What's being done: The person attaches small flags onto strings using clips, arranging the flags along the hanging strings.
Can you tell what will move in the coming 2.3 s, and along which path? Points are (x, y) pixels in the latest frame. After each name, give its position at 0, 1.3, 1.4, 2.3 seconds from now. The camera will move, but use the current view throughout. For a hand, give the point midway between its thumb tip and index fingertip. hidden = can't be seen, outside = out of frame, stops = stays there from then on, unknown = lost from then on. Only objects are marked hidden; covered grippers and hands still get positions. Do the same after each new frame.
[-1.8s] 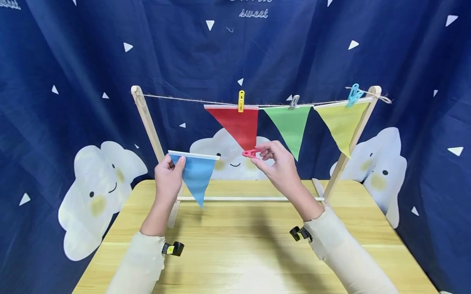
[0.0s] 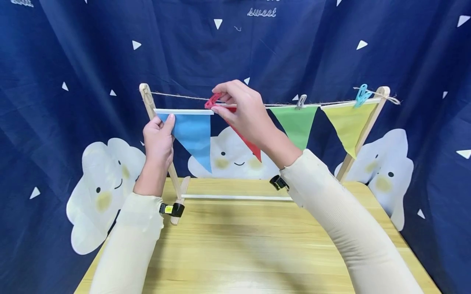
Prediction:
blue triangular flag: (192, 134) (191, 125) (190, 124) (187, 123)
red clip: (213, 100) (194, 89) (193, 89) (188, 94)
left hand: (171, 112) (168, 101) (167, 101) (167, 97)
right hand: (211, 101) (190, 84) (189, 83) (182, 89)

